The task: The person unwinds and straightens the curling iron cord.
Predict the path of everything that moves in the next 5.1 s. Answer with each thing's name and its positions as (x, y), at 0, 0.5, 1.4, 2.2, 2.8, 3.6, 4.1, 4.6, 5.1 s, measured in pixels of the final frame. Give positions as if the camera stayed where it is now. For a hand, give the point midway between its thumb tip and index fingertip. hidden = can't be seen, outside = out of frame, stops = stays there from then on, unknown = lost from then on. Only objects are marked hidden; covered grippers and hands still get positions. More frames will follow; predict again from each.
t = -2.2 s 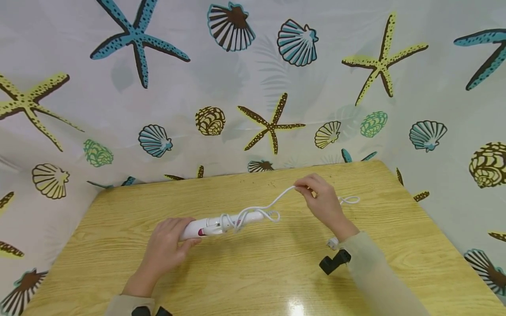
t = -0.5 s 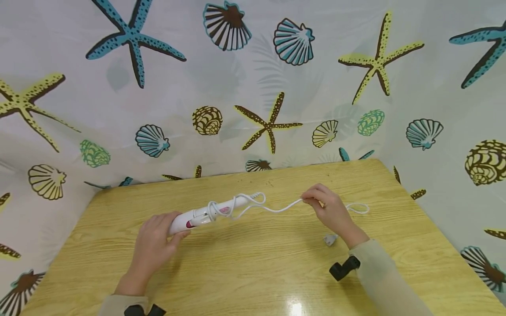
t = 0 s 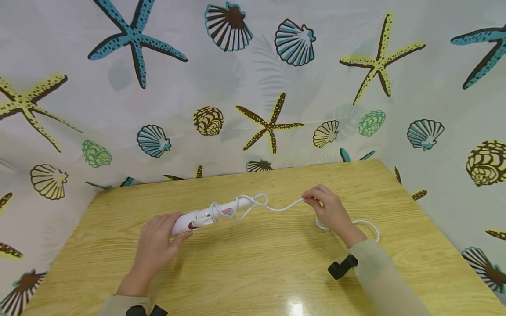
right hand: (286, 195) (286, 205) (282, 209) (275, 213) (257, 216) (255, 220) (259, 217) (262, 213) (264, 204)

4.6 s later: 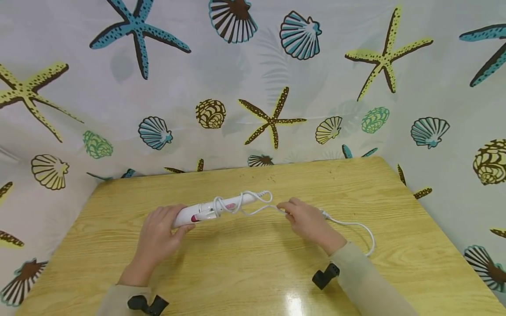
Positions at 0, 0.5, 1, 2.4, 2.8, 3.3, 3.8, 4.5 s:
right hand: (265, 207) (267, 197) (271, 187) (279, 189) (277, 197) (277, 201) (277, 210) (280, 200)

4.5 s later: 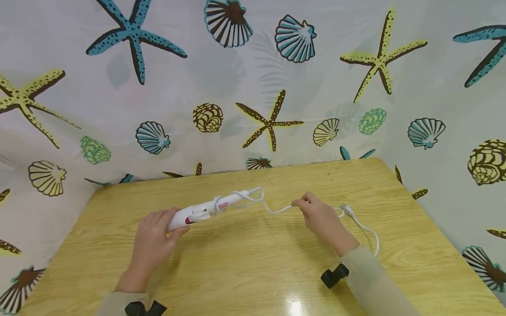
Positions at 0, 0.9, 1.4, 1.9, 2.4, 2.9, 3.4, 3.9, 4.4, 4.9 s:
white and pink curling iron with power cord: (205, 210) (210, 219) (211, 219) (207, 216) (205, 213) (202, 211) (203, 212) stops
right hand: (279, 203) (285, 186) (289, 181) (297, 184) (300, 192) (303, 194) (307, 193) (310, 193) (306, 199) (301, 203)

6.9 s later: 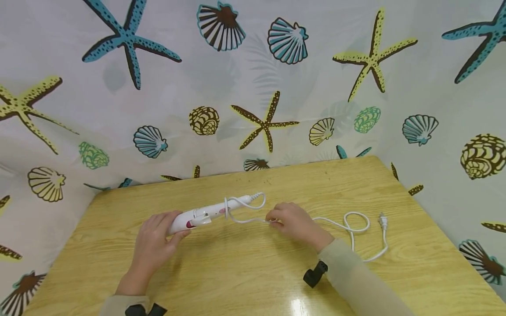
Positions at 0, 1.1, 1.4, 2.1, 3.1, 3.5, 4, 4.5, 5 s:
white and pink curling iron with power cord: (206, 214) (206, 217) (208, 217) (210, 225) (203, 213) (201, 211) (198, 209) (200, 210) (201, 212)
right hand: (254, 217) (257, 205) (260, 198) (268, 182) (268, 188) (268, 197) (265, 204) (266, 201) (272, 192)

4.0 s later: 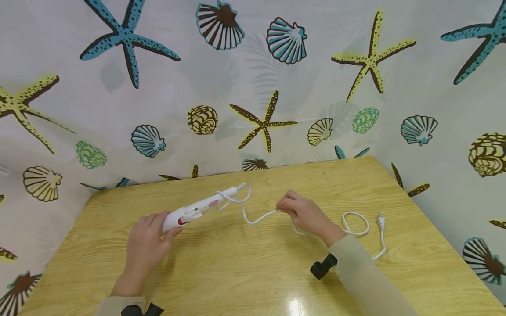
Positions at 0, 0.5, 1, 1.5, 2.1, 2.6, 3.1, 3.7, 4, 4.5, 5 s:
white and pink curling iron with power cord: (196, 209) (198, 210) (199, 212) (201, 221) (200, 222) (198, 220) (195, 216) (184, 215) (178, 217) (164, 215) (151, 218)
left hand: (172, 215) (172, 216) (174, 217) (175, 222) (174, 222) (173, 221) (170, 220) (160, 219) (156, 220) (143, 223) (132, 227)
right hand: (263, 204) (264, 201) (271, 192) (277, 186) (287, 173) (295, 171) (299, 169) (299, 172) (297, 174) (290, 179) (280, 187)

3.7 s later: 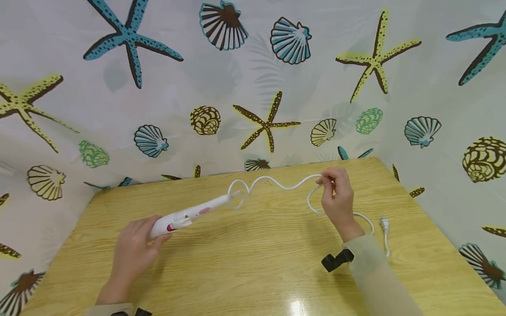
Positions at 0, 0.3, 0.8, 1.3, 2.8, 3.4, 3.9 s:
white and pink curling iron with power cord: (186, 216) (180, 217) (167, 216) (154, 219) (149, 231) stops
left hand: (162, 220) (158, 220) (146, 223) (134, 227) (131, 239) stops
right hand: (303, 174) (300, 175) (292, 181) (282, 188) (267, 204) (263, 208) (263, 210)

